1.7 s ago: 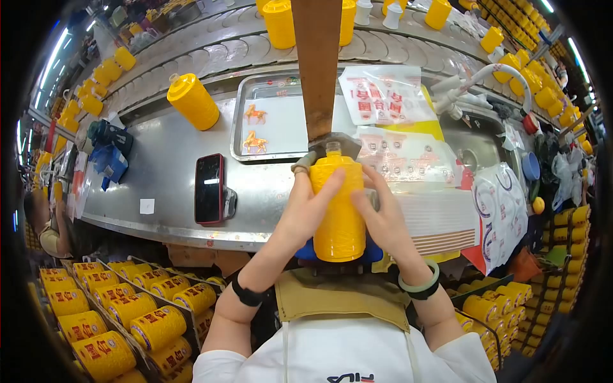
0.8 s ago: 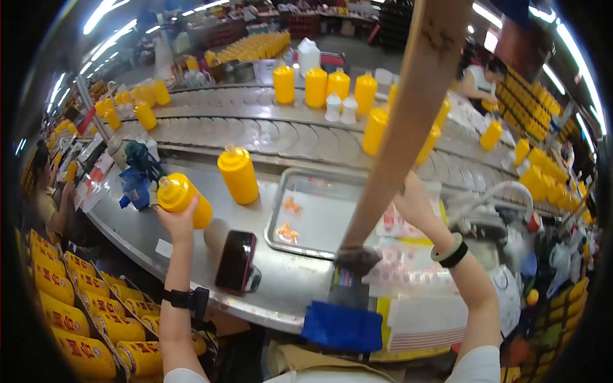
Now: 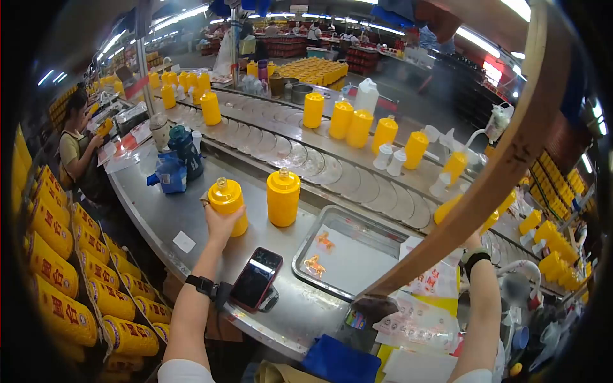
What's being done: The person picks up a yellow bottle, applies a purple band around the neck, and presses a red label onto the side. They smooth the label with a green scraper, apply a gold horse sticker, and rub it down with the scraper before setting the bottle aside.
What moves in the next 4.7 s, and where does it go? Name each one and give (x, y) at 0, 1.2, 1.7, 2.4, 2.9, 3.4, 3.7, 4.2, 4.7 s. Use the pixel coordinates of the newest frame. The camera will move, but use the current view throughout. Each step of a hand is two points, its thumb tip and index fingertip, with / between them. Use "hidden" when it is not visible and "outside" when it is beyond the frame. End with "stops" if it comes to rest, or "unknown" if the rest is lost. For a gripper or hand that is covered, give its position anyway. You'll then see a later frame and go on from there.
yellow bottle: (454, 211) outside (402, 375) (502, 341) (484, 328) (511, 327) (523, 338) (443, 366) (390, 373)
small green scraper: hidden (455, 366) outside (503, 348) hidden hidden hidden outside (386, 382)
left hand: (242, 207)/(218, 191) outside/(394, 355) (365, 340)/(370, 330) (388, 362)/(392, 325) (349, 346)/(347, 317) (353, 347)/(352, 319) (358, 350)/(360, 321) (384, 376)/(382, 337) (375, 343)/(368, 333)
right hand: (455, 217)/(467, 206) (425, 369)/(443, 354) outside/(400, 360) (486, 349)/(512, 330) (474, 337)/(490, 315) (506, 334)/(524, 311) (524, 343)/(540, 320) (452, 376)/(449, 356) outside/(394, 348)

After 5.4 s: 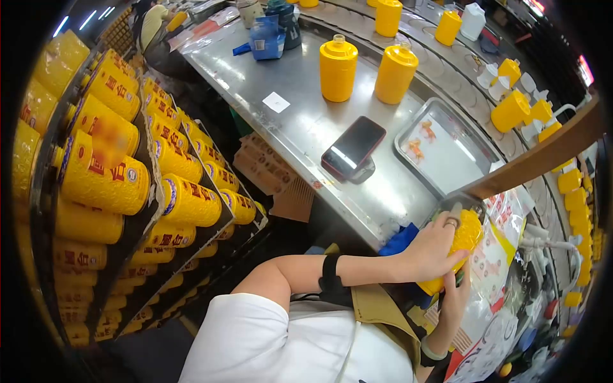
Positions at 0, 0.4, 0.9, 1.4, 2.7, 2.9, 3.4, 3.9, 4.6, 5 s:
yellow bottle: (452, 249) (448, 248) (450, 251) (446, 251) (447, 250) (449, 252) (448, 250) (454, 249) (468, 241) (464, 244)
purple band decal: hidden hidden hidden (508, 329) (504, 329) (509, 324) (502, 284) (503, 257) (481, 223) (482, 225)
small green scraper: (460, 278) (457, 284) (486, 318) hidden hidden hidden hidden (520, 275) (505, 243) (509, 241)
left hand: (463, 253)/(451, 220) (465, 253)/(466, 210) (460, 255)/(463, 219) (455, 249)/(458, 209) (454, 247)/(459, 210) (458, 249)/(459, 212) (456, 251)/(455, 208) (458, 258)/(462, 211) (465, 258)/(479, 200) (463, 259)/(477, 213)
right hand: (445, 272)/(463, 250) (445, 275)/(463, 254) (485, 306)/(484, 309) (508, 337)/(507, 338) (504, 335)/(505, 336) (514, 326)/(514, 329) (507, 282)/(508, 285) (513, 262)/(514, 263) (496, 229)/(488, 230) (499, 229)/(491, 231)

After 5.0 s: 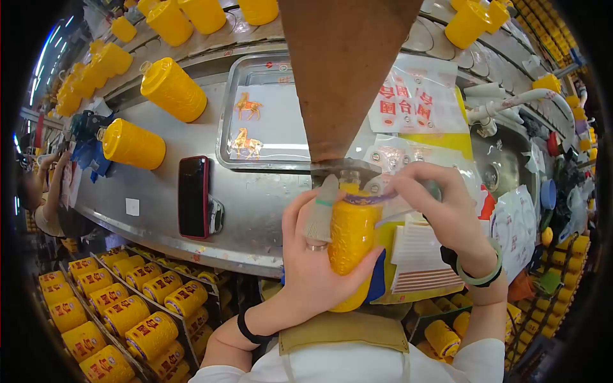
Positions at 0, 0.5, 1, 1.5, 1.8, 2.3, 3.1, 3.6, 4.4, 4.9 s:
purple band decal: (364, 199) (366, 199) (367, 199) (354, 201) (350, 201) stops
small green scraper: (432, 190) (430, 188) (429, 188) (446, 181) (404, 233) (424, 219) (414, 227) (410, 234) (408, 234) (411, 228)
left hand: (371, 253)/(339, 193) (371, 250)/(344, 199) (371, 249)/(351, 200) (348, 251)/(323, 195) (372, 258)/(343, 199) (348, 259)/(323, 198) (356, 255)/(329, 197) (360, 261)/(330, 199) (368, 253)/(348, 202) (357, 258)/(329, 200)
right hand: (399, 186)/(389, 193) (400, 185)/(393, 190) (397, 187)/(390, 190) (430, 186)/(429, 174) (372, 227)/(362, 201) (393, 205)/(383, 194) (381, 212)/(371, 197) (378, 220)/(369, 204) (375, 219)/(367, 203) (381, 214)/(374, 200)

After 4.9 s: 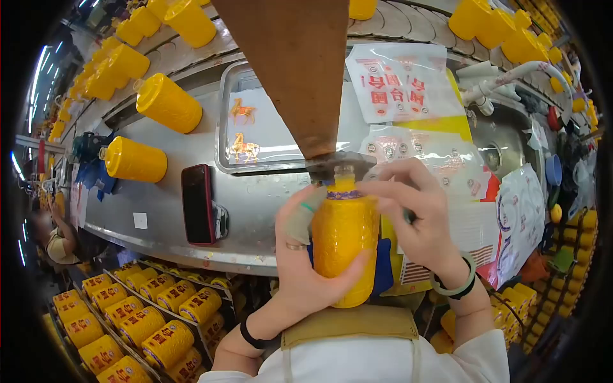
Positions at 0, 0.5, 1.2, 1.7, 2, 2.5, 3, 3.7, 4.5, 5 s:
purple band decal: (343, 194) (346, 194) (346, 195) (349, 195) (350, 195) (350, 195) (360, 193) (360, 192) (363, 193) (357, 194)
small green scraper: (409, 215) (423, 214) (422, 230) (407, 228) (407, 227) (405, 226) (418, 216) (374, 298) (374, 295) (380, 293)
left hand: (358, 249)/(322, 194) (349, 254)/(312, 187) (348, 252)/(320, 195) (351, 250)/(335, 199) (351, 249)/(342, 201) (350, 249)/(346, 202) (306, 225)/(336, 190) (280, 185)/(334, 178) (307, 197)/(341, 182) (290, 183)/(322, 172)
right hand: (376, 204)/(369, 190) (390, 199)/(384, 186) (392, 218)/(386, 192) (374, 218)/(367, 195) (374, 216)/(366, 194) (372, 219)/(362, 196) (407, 205)/(390, 179) (364, 287)/(371, 236) (374, 280)/(376, 237) (365, 284)/(389, 233)

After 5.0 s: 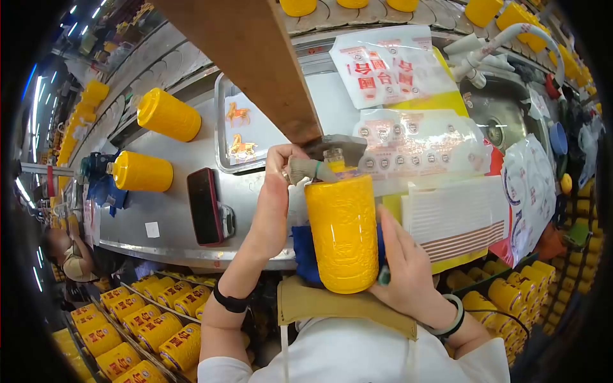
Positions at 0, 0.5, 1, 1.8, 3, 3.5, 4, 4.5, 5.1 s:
purple band decal: (347, 174) (350, 172) hidden hidden (335, 169) (335, 165) (332, 176) (333, 168) (330, 179)
thin gold strip decal: hidden hidden hidden hidden hidden (444, 253) (407, 275) (359, 295) (353, 289)
small green scraper: (384, 276) (375, 277) (368, 304) (367, 305) (454, 239) (453, 261) (430, 284) (396, 306) (398, 297)
left hand: (275, 167)/(311, 157) (292, 170)/(316, 157) (309, 177)/(322, 159) (345, 196)/(345, 170) (358, 291)/(308, 239) (343, 268)/(310, 229) (343, 272)/(311, 239) (337, 272)/(309, 242) (345, 288)/(310, 243)
right hand: (370, 268)/(385, 212) (375, 257)/(366, 217) (370, 277)/(360, 237) (367, 277)/(345, 250) (438, 240)/(443, 237) (433, 254)/(438, 252) (400, 277)/(405, 273) (361, 301)/(370, 297) (364, 290)/(375, 288)

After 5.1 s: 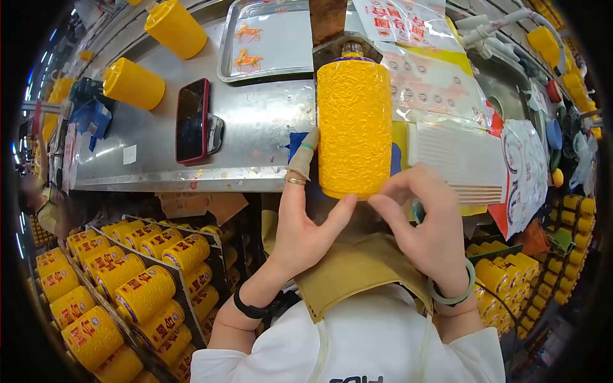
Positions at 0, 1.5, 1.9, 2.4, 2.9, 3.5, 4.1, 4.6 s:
thin gold strip decal: (364, 198) (370, 197) (369, 197) (376, 197) stops
small green scraper: (419, 211) (419, 204) (419, 204) (435, 200) (433, 194) (432, 195) (433, 197) (437, 201)
left hand: (353, 198)/(317, 134) (351, 202)/(353, 193) (343, 204)/(355, 199) (346, 199)/(354, 202) (342, 196)/(348, 196) (344, 198)/(359, 194) (352, 199)/(361, 196) (338, 196)/(350, 190)
right hand: (378, 199)/(390, 199) (381, 196)/(394, 195) (383, 195)/(394, 195) (404, 194)/(408, 193) (402, 190)/(407, 189) (402, 191)/(407, 190) (399, 193)/(405, 191) (401, 198)/(407, 195)

